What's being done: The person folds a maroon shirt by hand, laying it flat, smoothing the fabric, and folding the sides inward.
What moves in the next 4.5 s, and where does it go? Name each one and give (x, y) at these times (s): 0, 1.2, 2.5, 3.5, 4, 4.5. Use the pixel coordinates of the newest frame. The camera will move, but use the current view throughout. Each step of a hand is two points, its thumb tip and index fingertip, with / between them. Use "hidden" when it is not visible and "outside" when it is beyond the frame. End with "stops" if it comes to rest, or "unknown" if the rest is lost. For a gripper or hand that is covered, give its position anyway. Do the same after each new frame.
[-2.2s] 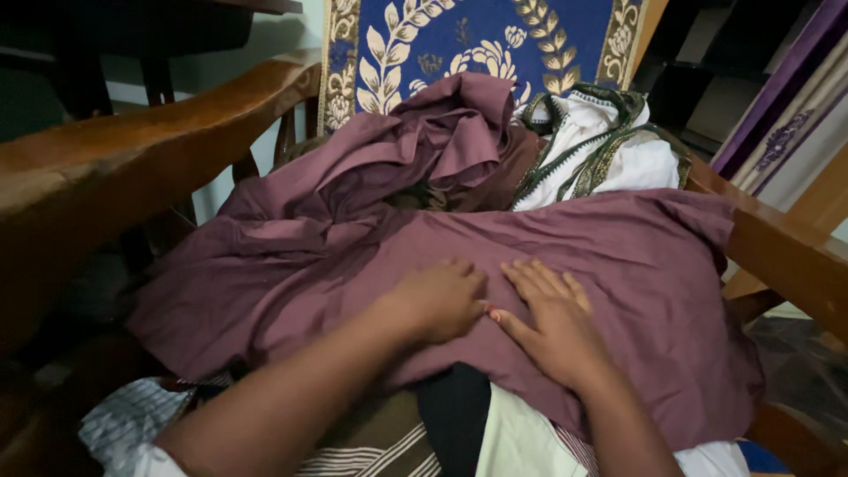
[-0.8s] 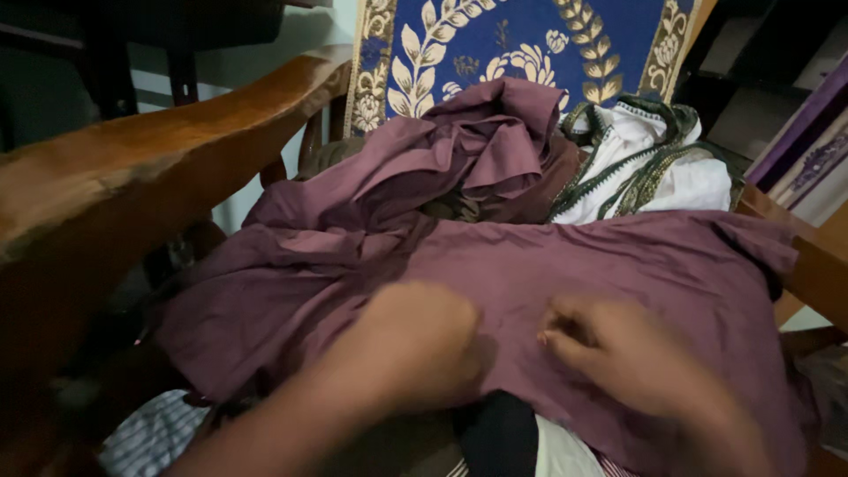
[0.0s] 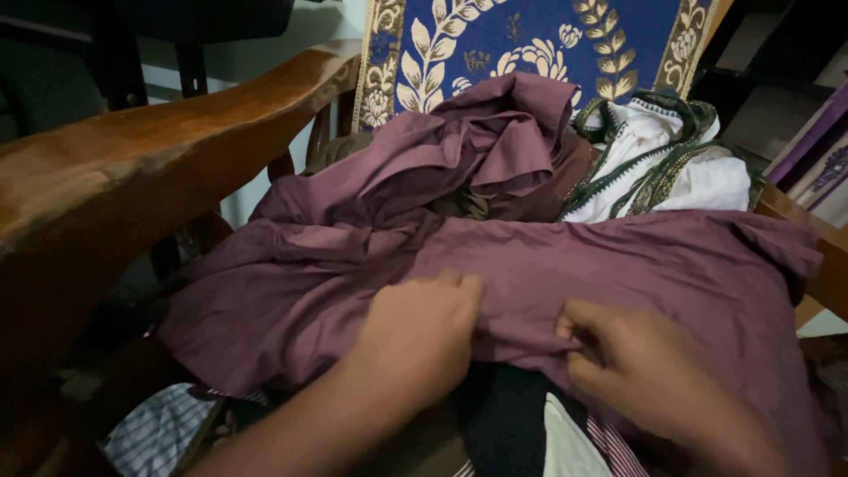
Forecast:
maroon shirt: (470, 262) (467, 272) (452, 275) (469, 254) (475, 257) (480, 262)
left hand: (455, 337)/(463, 311) (475, 387)/(498, 328) (475, 409)/(469, 372) (509, 331)/(502, 294) (506, 368)/(483, 268) (509, 370)/(484, 270)
right hand: (569, 371)/(571, 345) (551, 344)/(535, 318) (475, 251)/(469, 232) (533, 357)/(514, 311) (595, 276)/(605, 221) (669, 289)/(690, 238)

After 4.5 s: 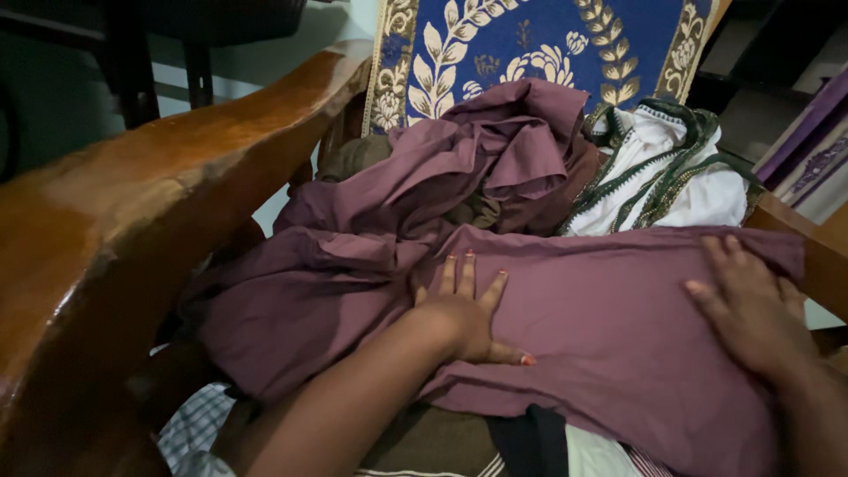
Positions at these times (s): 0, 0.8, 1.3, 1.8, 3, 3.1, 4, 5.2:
maroon shirt: (497, 262) (499, 264) (499, 265) (492, 261) (482, 265) (488, 261) (464, 243) (511, 263)
left hand: (530, 369)/(501, 271) (530, 362)/(499, 272) (576, 398)/(567, 328) (530, 454)/(544, 340) (502, 352)/(491, 290) (500, 345)/(482, 284) (475, 334)/(455, 300) (428, 249)/(417, 248)
right hand: (683, 288)/(703, 238) (706, 330)/(741, 284) (577, 320)/(588, 252) (534, 355)/(527, 296) (525, 329)/(508, 276) (526, 289)/(516, 244) (524, 127)/(526, 113) (629, 237)/(629, 224)

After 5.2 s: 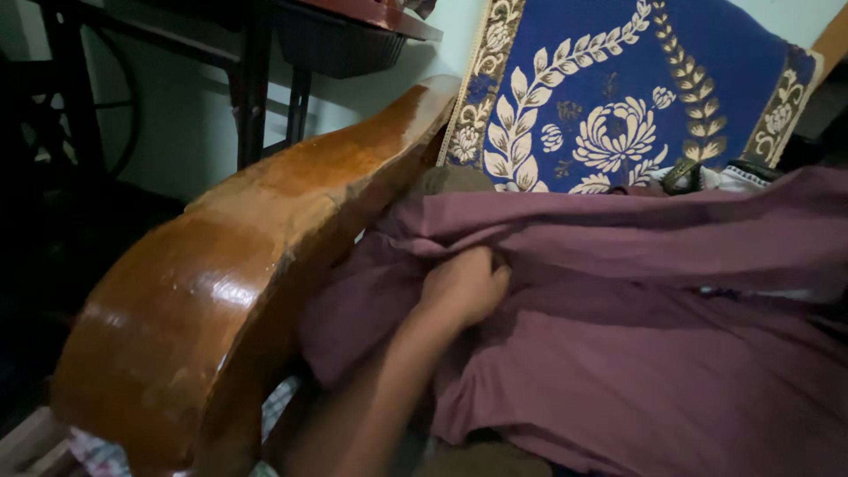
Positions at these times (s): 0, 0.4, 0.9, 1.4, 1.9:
maroon shirt: (583, 298) (581, 319) (571, 314) (567, 306) (573, 332)
left hand: (507, 274)/(491, 271) (528, 351)/(502, 333) (522, 359)/(508, 354) (491, 340)/(484, 341) (430, 242)/(442, 218)
right hand: (710, 290)/(711, 276) (743, 297)/(748, 279) (402, 229)/(433, 185) (437, 255)/(426, 219) (486, 240)/(471, 226)

